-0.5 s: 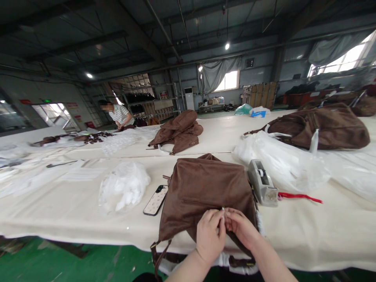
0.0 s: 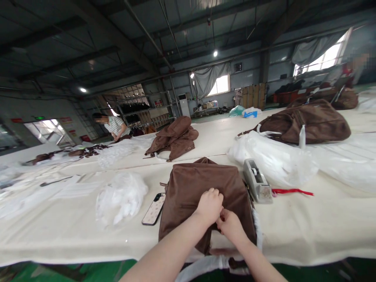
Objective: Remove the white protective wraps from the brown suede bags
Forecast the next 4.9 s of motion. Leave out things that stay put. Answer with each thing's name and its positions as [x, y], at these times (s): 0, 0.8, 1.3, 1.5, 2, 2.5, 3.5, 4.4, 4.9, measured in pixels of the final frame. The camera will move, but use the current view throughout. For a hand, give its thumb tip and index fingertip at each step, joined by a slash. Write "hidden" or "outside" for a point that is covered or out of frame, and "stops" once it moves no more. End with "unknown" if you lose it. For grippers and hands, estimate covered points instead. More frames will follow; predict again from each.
left hand: [221, 205]/[220, 203] [223, 206]/[222, 204] [222, 204]/[220, 203] [221, 203]/[221, 202] [219, 196]/[220, 193] [198, 196]/[196, 181] [200, 200]/[197, 183] [175, 199]/[175, 201] [174, 202]/[176, 203]
right hand: [217, 217]/[218, 221] [225, 206]/[225, 214] [227, 212]/[227, 213] [227, 214]/[226, 215] [226, 214]/[226, 217] [220, 208]/[216, 206] [226, 207]/[225, 210] [235, 203]/[231, 202] [271, 173]/[269, 170]

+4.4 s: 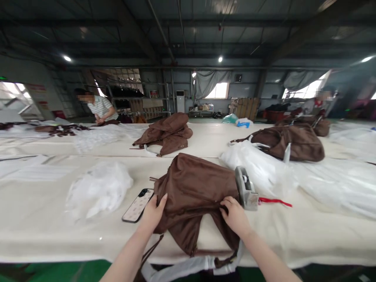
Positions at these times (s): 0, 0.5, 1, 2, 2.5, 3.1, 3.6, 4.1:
white protective wrap strip: hidden hidden hidden hidden [275, 179] outside outside outside
left hand: [165, 197]/[163, 200] [163, 200]/[164, 201] [163, 200]/[163, 202] [162, 200]/[163, 202] [161, 211]/[151, 201] outside outside outside
right hand: [224, 208]/[220, 206] [261, 183]/[258, 180] [267, 181]/[268, 181] [279, 192]/[281, 192] [282, 188]/[282, 189] outside [142, 262]/[145, 263] [152, 249]/[152, 253]

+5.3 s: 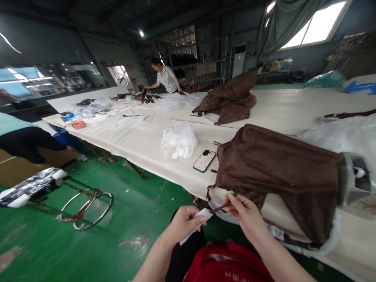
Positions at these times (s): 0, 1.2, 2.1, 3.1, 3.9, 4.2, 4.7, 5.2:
white protective wrap strip: [197, 222] [199, 224] [216, 200] [222, 199] [222, 197] [222, 196] [193, 208] [192, 209]
left hand: [207, 218]/[205, 225] [213, 202]/[202, 210] [216, 194]/[213, 203] [222, 192]/[220, 199] [222, 193]/[221, 203] [222, 190]/[221, 199] [221, 191]/[220, 195] [218, 202]/[223, 192]
right hand: [230, 196]/[225, 199] [218, 200]/[220, 207] [224, 195]/[224, 201] [227, 200]/[226, 190] [226, 200]/[224, 191] [226, 199]/[225, 190] [224, 192]/[221, 197] [226, 191]/[227, 203]

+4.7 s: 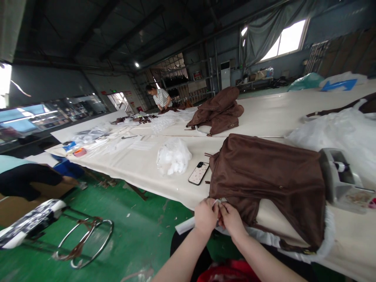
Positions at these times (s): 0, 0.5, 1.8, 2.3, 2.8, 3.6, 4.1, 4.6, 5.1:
brown suede bag: [266, 176] [267, 177] [254, 177] [257, 176] [262, 173] stops
white protective wrap strip: [189, 224] [188, 225] [219, 204] [219, 206] [213, 206] [214, 207] [207, 242] [210, 243] [191, 225]
left hand: [215, 203]/[216, 206] [213, 214]/[218, 203] [220, 205]/[217, 214] [221, 207]/[219, 216] [216, 208]/[218, 216] [215, 207]/[215, 214] [216, 209]/[214, 216] [215, 207]/[217, 215] [212, 221]/[215, 207]
right hand: [218, 203]/[217, 209] [219, 201]/[222, 215] [360, 181]/[350, 183] [363, 199]/[356, 202] unknown

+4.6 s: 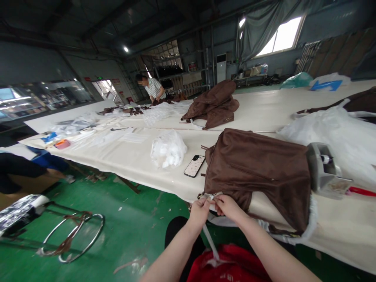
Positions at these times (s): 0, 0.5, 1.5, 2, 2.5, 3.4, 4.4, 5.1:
brown suede bag: [257, 168] [257, 168] [257, 169] [256, 169] [255, 167] [246, 170] [226, 163] [222, 166]
white protective wrap strip: [207, 231] [188, 215] [205, 224] [203, 235] [216, 225] [216, 225] hidden hidden
left hand: [211, 198]/[213, 205] [207, 211]/[211, 197] [210, 205]/[210, 208] [212, 204]/[212, 209] [194, 172]/[195, 183] [200, 172]/[198, 181] [198, 175]/[198, 182] [196, 176]/[196, 177]
right hand: [214, 200]/[213, 205] [213, 191]/[214, 206] [214, 203]/[213, 211] [210, 198]/[211, 207] [226, 195]/[226, 201] [250, 184]/[248, 188] [223, 179]/[221, 178] [255, 180]/[252, 178]

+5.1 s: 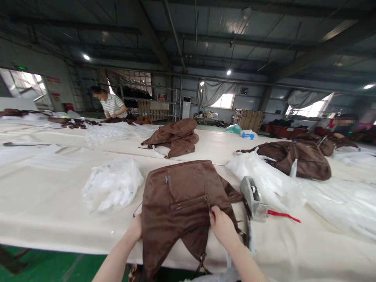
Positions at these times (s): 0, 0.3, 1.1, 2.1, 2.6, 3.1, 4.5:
brown suede bag: [183, 202] [183, 203] [192, 200] [191, 204] stops
white protective wrap strip: hidden hidden hidden hidden [195, 254] [167, 254] [175, 265]
left hand: [152, 218]/[151, 221] [148, 212]/[150, 210] [189, 198]/[187, 184] [186, 201]/[185, 187] [188, 223]/[196, 234] [172, 231]/[168, 244] [178, 265]/[175, 277]
right hand: [213, 215]/[210, 213] [208, 223]/[205, 225] [262, 209]/[259, 209] [285, 213]/[279, 209] outside/[187, 270] outside [206, 227]/[205, 229]

